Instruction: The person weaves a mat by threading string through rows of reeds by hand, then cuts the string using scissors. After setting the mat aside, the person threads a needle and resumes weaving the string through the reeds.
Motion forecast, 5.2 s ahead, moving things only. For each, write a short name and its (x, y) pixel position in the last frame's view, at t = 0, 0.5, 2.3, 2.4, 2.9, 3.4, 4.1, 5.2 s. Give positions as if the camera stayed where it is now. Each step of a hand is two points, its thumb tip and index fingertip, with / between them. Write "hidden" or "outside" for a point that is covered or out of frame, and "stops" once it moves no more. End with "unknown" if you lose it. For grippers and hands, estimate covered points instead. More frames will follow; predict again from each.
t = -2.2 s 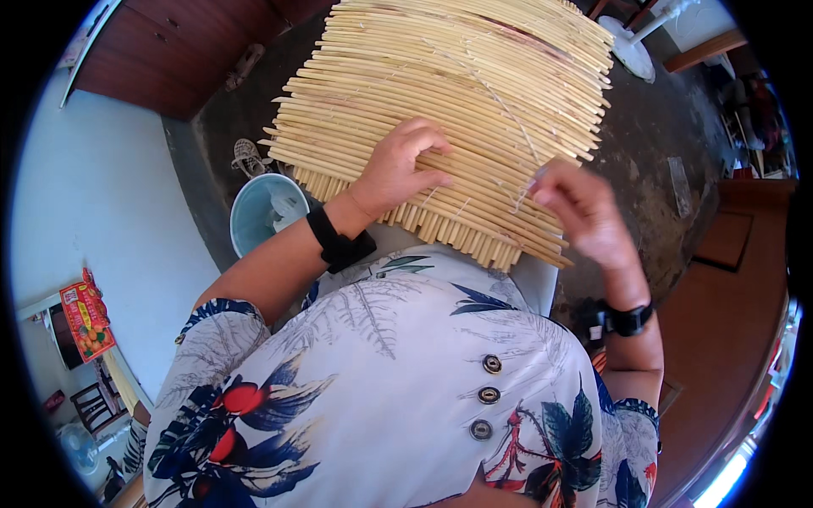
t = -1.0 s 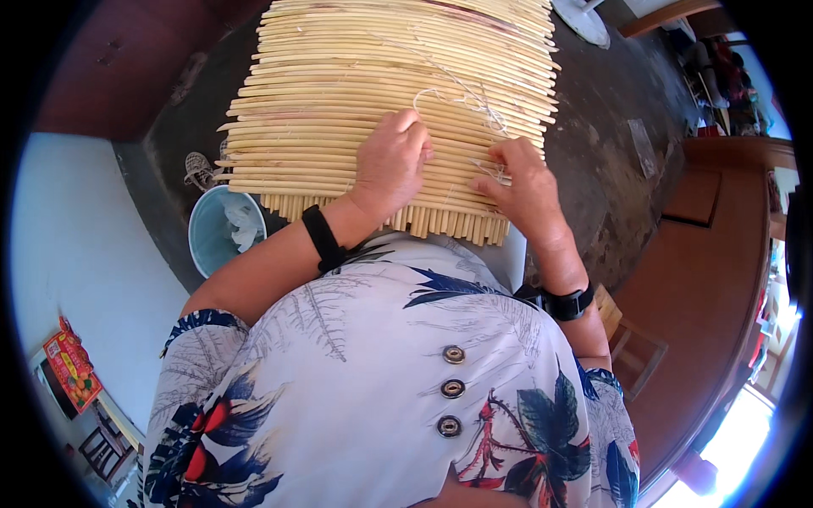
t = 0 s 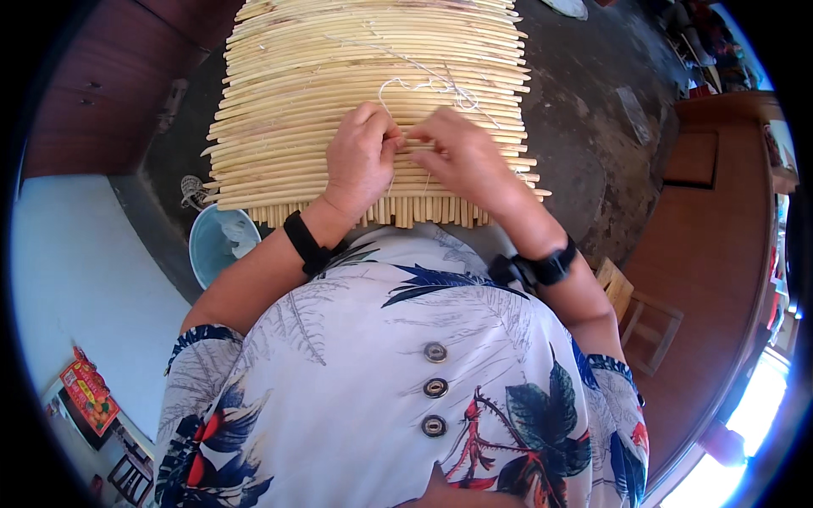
white string: (438, 88) (438, 90) (418, 86) (414, 85) (395, 100) (448, 108) (445, 112) (445, 104)
left hand: (395, 136)/(389, 135) (386, 136)/(379, 134) (398, 144)/(393, 129) (397, 146)/(392, 128) (397, 146)/(384, 130) (385, 145)/(380, 124) (363, 151)/(386, 138) (381, 164)/(403, 140)
right hand: (422, 147)/(426, 133) (396, 144)/(401, 137) (434, 90)/(435, 93) (437, 69)/(434, 60) (402, 95)/(393, 87) (426, 146)/(429, 144) (430, 166)/(421, 157) (411, 133)/(406, 114)

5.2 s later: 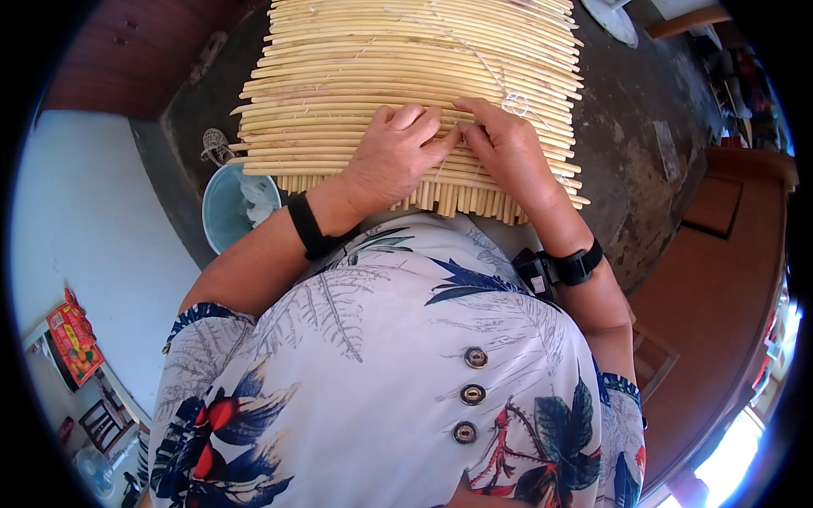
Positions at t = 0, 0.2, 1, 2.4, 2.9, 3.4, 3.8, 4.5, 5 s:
white string: (506, 102) (507, 100) (505, 100) (503, 93) (502, 91) (494, 80) (493, 78) (494, 81) (497, 86)
left hand: (428, 149)/(455, 129) (431, 151)/(453, 133) (433, 138)/(464, 105) (429, 150)/(452, 132) (437, 156)/(455, 135) (437, 156)/(454, 134) (436, 154)/(452, 133) (433, 152)/(455, 129) (434, 153)/(457, 128)
right hand: (466, 123)/(464, 103) (465, 120)/(466, 115) (468, 124)/(474, 124) (468, 119)/(472, 116) (464, 119)/(470, 114) (458, 114)/(470, 109) (456, 112)/(469, 107) (466, 113)/(475, 110) (471, 119)/(484, 118)

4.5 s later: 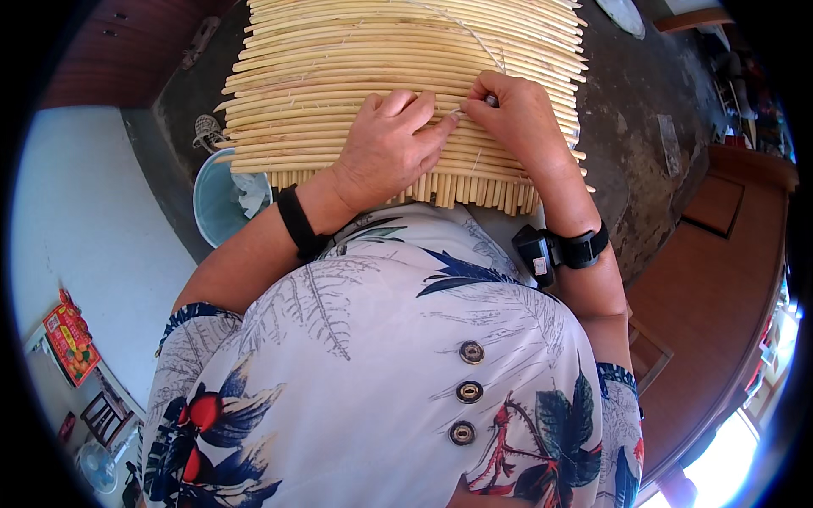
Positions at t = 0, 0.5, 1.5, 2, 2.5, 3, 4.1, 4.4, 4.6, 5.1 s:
white string: (498, 67) (501, 72) (508, 95) stops
right hand: (467, 99)/(477, 97) (472, 106)/(486, 105) (472, 122)/(482, 119) (463, 110)/(471, 109) (463, 109)/(477, 112) (465, 110)/(473, 110) stops

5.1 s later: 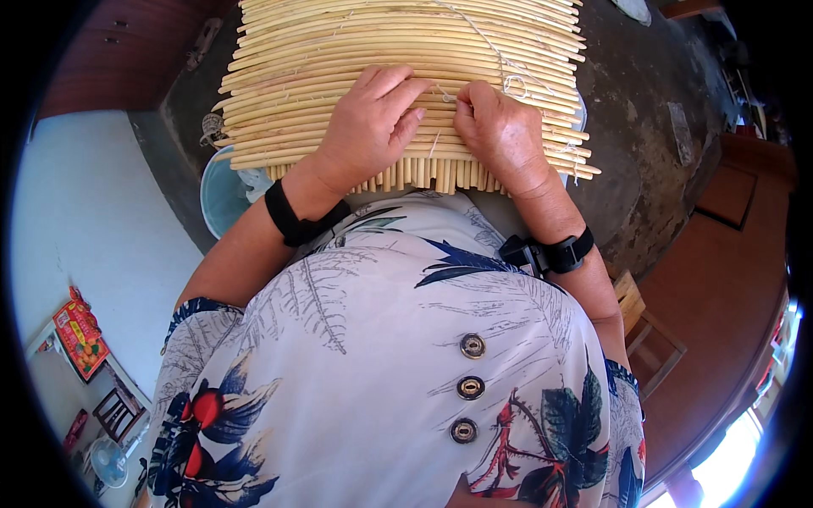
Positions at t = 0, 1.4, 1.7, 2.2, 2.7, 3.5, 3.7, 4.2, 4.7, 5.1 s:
white string: (506, 81) (502, 68) (504, 73) (504, 72) (504, 72) (504, 87) (505, 92) (504, 92) (472, 113) (467, 110)
left hand: (419, 109)/(433, 83) (427, 120)/(447, 100) (426, 119)/(446, 99) (421, 114)/(447, 94) (426, 123)/(446, 98) stops
right hand: (463, 97)/(467, 96) (468, 97)/(476, 92) (468, 96)/(465, 91) (466, 94)/(465, 92) (466, 96)/(465, 91) (466, 114)/(477, 118) (467, 123)/(466, 112) (477, 130)/(458, 99) (481, 89)/(489, 92) (463, 89)/(485, 93)

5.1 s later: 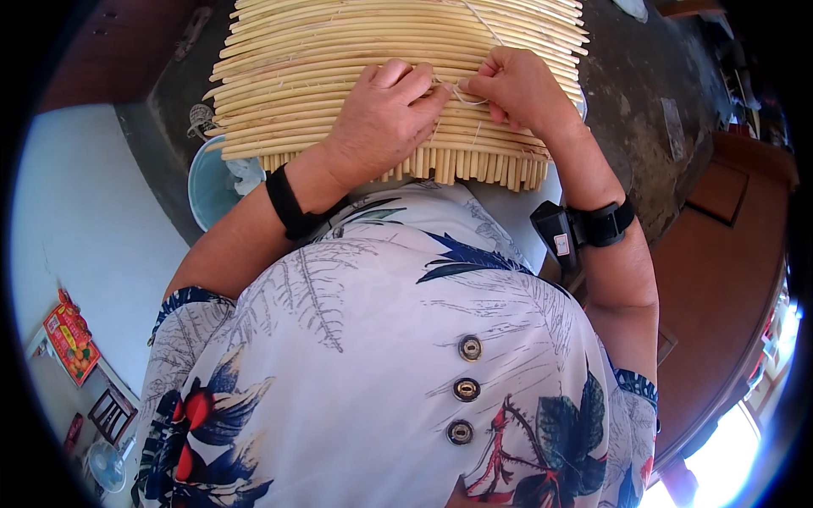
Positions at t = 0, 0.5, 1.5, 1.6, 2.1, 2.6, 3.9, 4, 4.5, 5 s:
white string: (466, 100) (464, 100) (455, 95) (454, 95) (457, 96) (456, 92) (449, 89) (441, 84) stops
left hand: (423, 116)/(452, 88) (423, 109)/(451, 86) (436, 90)/(438, 75) (437, 89)/(439, 76) (440, 86)/(442, 78) (435, 83)/(439, 79) (429, 81)/(432, 73) (421, 81)/(420, 63) (424, 76)/(420, 54) (430, 79)/(417, 56)

